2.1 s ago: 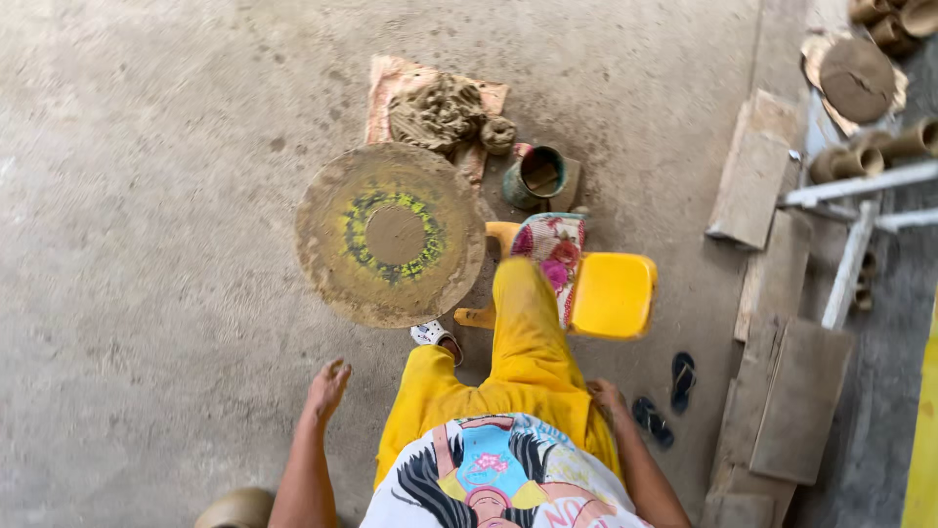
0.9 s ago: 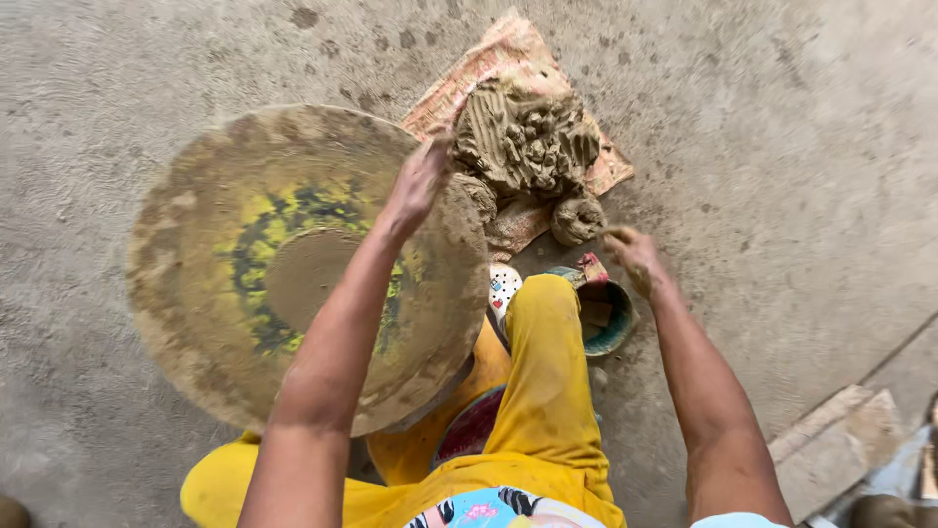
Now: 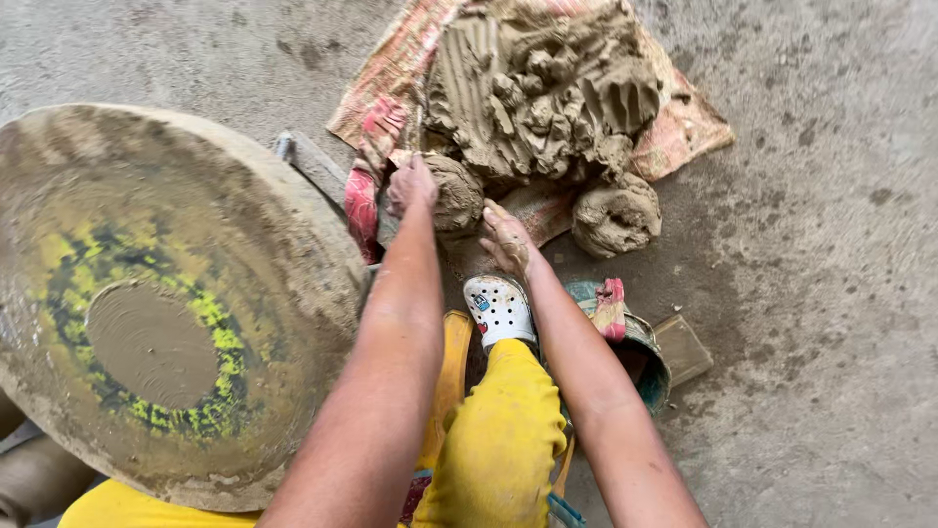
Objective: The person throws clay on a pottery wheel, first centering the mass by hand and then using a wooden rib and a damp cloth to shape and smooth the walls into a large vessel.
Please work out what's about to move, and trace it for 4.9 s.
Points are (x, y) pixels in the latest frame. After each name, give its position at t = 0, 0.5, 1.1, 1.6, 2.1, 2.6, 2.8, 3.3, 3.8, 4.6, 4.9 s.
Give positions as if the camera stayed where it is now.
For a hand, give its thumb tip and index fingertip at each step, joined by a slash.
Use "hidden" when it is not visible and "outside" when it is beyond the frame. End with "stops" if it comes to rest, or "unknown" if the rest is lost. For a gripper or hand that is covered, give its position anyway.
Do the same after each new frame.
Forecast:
round pottery wheel: (164, 311) (164, 311) (164, 311) (164, 311) (164, 311) (164, 311) (164, 311) (164, 311) (164, 311) (288, 266) (303, 296)
large lump of clay: (447, 195) (471, 198) (350, 435) outside outside outside (80, 516) outside outside outside outside
left hand: (416, 155)/(416, 173) (445, 185)/(412, 191) (342, 494)/(262, 409) outside outside outside (19, 519)/(4, 447) outside outside (92, 522)/(85, 498) (150, 507)/(131, 511)
right hand: (481, 204)/(483, 193) (499, 178)/(487, 183) (401, 383)/(446, 300) outside/(51, 457) unknown

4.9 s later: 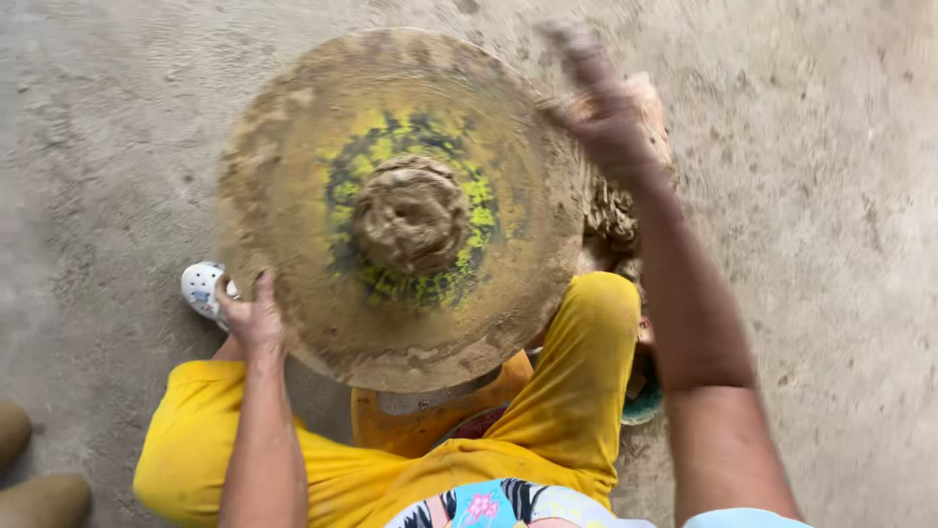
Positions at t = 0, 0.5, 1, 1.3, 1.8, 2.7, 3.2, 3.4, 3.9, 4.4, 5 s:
round pottery wheel: (403, 210) (342, 219) (331, 251) (367, 219) (448, 198) (449, 200) (449, 191) (456, 202) (450, 193) (448, 197) (451, 209)
large lump of clay: (410, 216) (410, 216) (410, 216) (410, 216) (410, 216) (410, 216) (410, 216) (410, 216) (410, 216) (410, 216) (432, 220)
small handful of clay: hidden hidden hidden (585, 193) (471, 172) hidden hidden hidden hidden hidden hidden
left hand: (271, 275)/(221, 284) (251, 293)/(206, 287) (237, 313)/(211, 308) (238, 296)/(217, 286) (304, 265)/(271, 270) (467, 364)/(466, 359) (450, 361)/(413, 360) (461, 365)/(464, 353) (479, 370)/(464, 365) (488, 380)/(485, 370) (490, 379)/(491, 378)
right hand: (539, 111)/(555, 36) (572, 206)/(587, 154) (559, 165)/(550, 152) (582, 187)/(582, 189) (476, 195)/(463, 164) (410, 138)/(401, 74) (449, 127)/(443, 67) (438, 114)/(422, 56) (422, 81)/(432, 20) (406, 170)/(404, 106) (407, 148)/(423, 93)

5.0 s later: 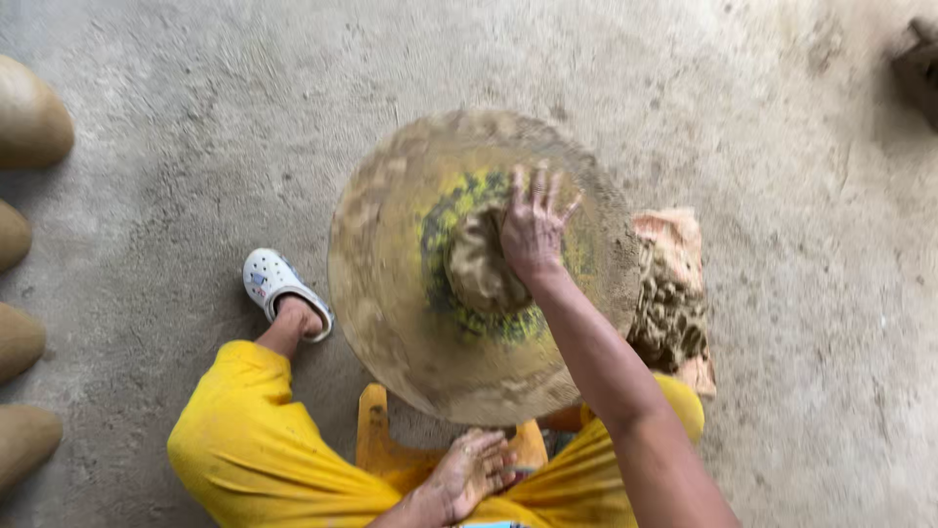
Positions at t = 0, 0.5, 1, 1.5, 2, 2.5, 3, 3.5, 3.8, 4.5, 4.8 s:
left hand: (495, 432)/(492, 433) (484, 433)/(489, 434) (480, 407)/(495, 398) (353, 287)/(297, 279) (332, 273)/(295, 266) (359, 313)/(311, 317) (354, 298)/(300, 300) (366, 318)/(317, 317) (363, 305)/(326, 297) (340, 263)/(314, 234) (354, 286)/(323, 262)
right hand: (487, 197)/(512, 159) (485, 202)/(510, 154) (486, 208)/(509, 173) (494, 183)/(518, 143) (478, 203)/(488, 157) (483, 179)/(509, 138) (472, 213)/(489, 168) (488, 195)/(507, 152) (482, 200)/(504, 156) (520, 201)/(572, 165) (504, 247)/(548, 207)

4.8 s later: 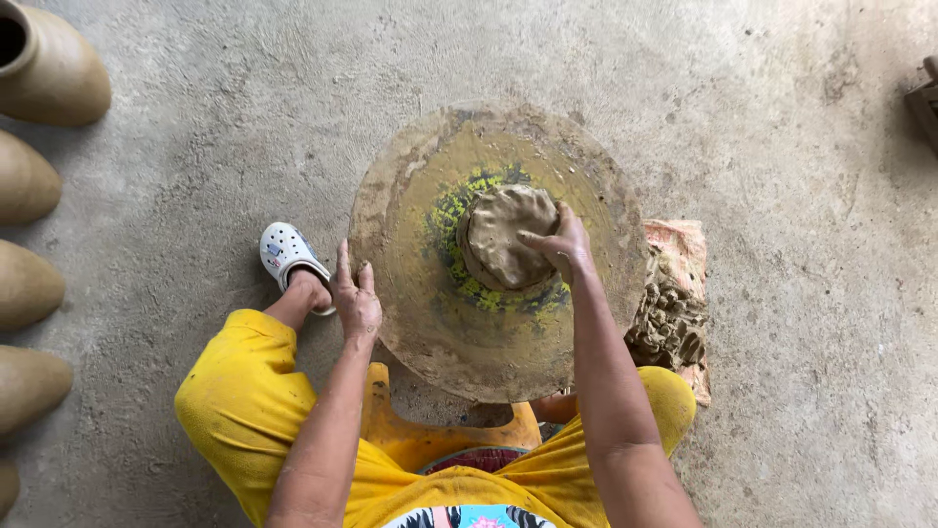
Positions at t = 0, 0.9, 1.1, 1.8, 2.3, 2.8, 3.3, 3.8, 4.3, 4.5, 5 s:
left hand: (369, 267)/(341, 241) (379, 240)/(347, 226) (381, 266)/(345, 258) (379, 260)/(349, 259) (390, 303)/(363, 300) (375, 293)/(359, 291) (370, 298)/(341, 300) (377, 316)/(363, 313) (372, 266)/(364, 266) (371, 286)/(357, 284) (401, 335)/(382, 334)
right hand: (516, 238)/(559, 203) (513, 237)/(545, 202) (527, 232)/(538, 204) (514, 242)/(552, 208) (527, 228)/(547, 192) (524, 232)/(546, 205) (525, 236)/(549, 173) (521, 237)/(540, 202) (512, 244)/(572, 191) (515, 244)/(548, 202) (523, 224)/(532, 195)

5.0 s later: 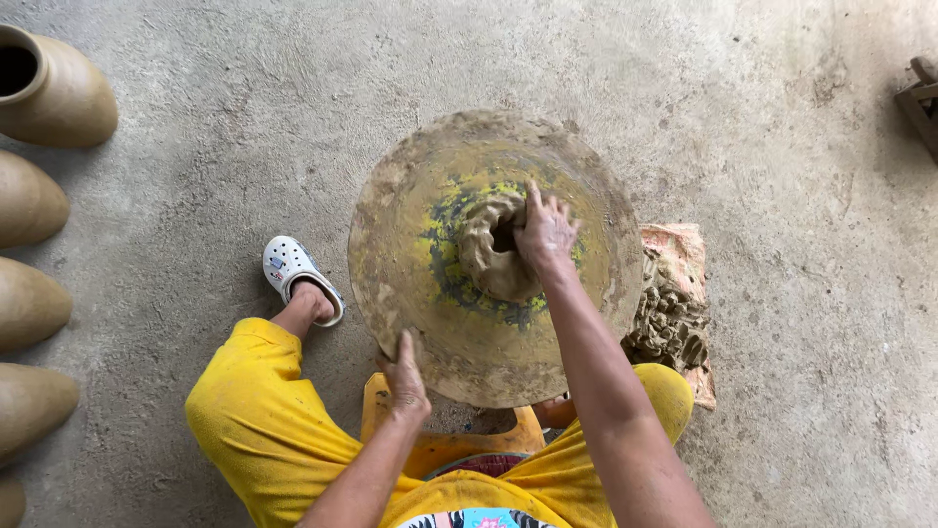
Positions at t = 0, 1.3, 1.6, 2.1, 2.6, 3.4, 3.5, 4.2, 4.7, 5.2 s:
left hand: (404, 336)/(387, 337) (372, 319)/(369, 317) (404, 359)/(397, 359) (372, 299)/(363, 295) (400, 351)/(380, 350) (442, 382)/(431, 381) (434, 373)/(427, 369) (428, 380)/(434, 383) (381, 339)/(357, 335) (356, 324)/(364, 323)
right hand: (520, 222)/(527, 193) (505, 243)/(537, 200) (514, 230)/(526, 205) (507, 249)/(542, 193) (510, 226)/(515, 196) (516, 218)/(515, 201) (510, 233)/(513, 190) (514, 223)/(514, 194) (497, 248)/(525, 183) (503, 260)/(507, 188)

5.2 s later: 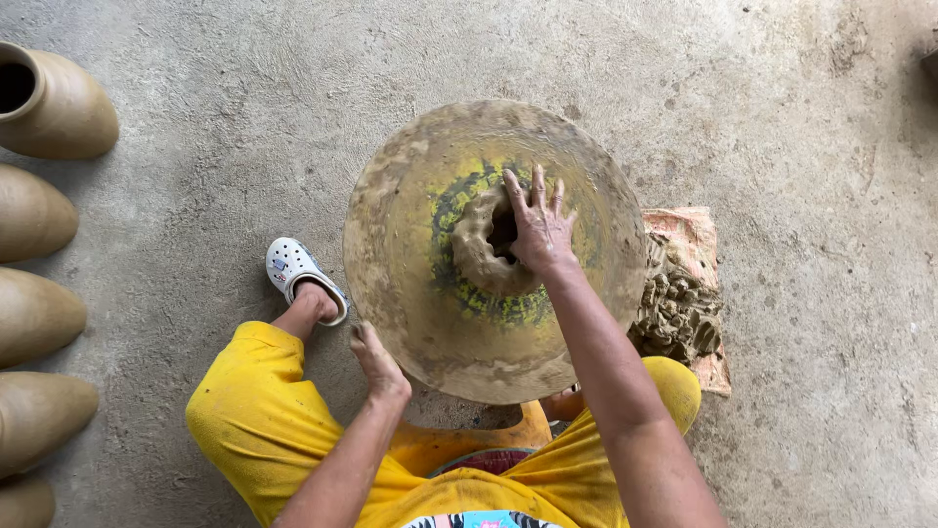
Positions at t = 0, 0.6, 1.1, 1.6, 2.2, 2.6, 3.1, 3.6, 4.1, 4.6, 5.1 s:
round pottery wheel: (495, 252) (495, 257) (496, 262) (495, 254) (493, 257) (496, 257) (494, 247) (485, 235) stops
left hand: (362, 320)/(372, 319) (472, 390)/(463, 392) (367, 280)/(349, 275) (466, 380)/(473, 385) (458, 334)/(461, 318) (376, 291)/(329, 298) (343, 263)/(317, 254) (465, 369)/(459, 398) (498, 417)/(496, 406) (420, 268)/(414, 248) (412, 325)/(378, 316)
right hand: (507, 254)/(509, 180) (507, 243)/(508, 166) (518, 222)/(512, 151) (521, 224)/(528, 154) (502, 252)/(525, 180) (502, 259)/(521, 180) (572, 248)/(563, 233) (550, 267)/(548, 248) (536, 274)/(547, 252) stops

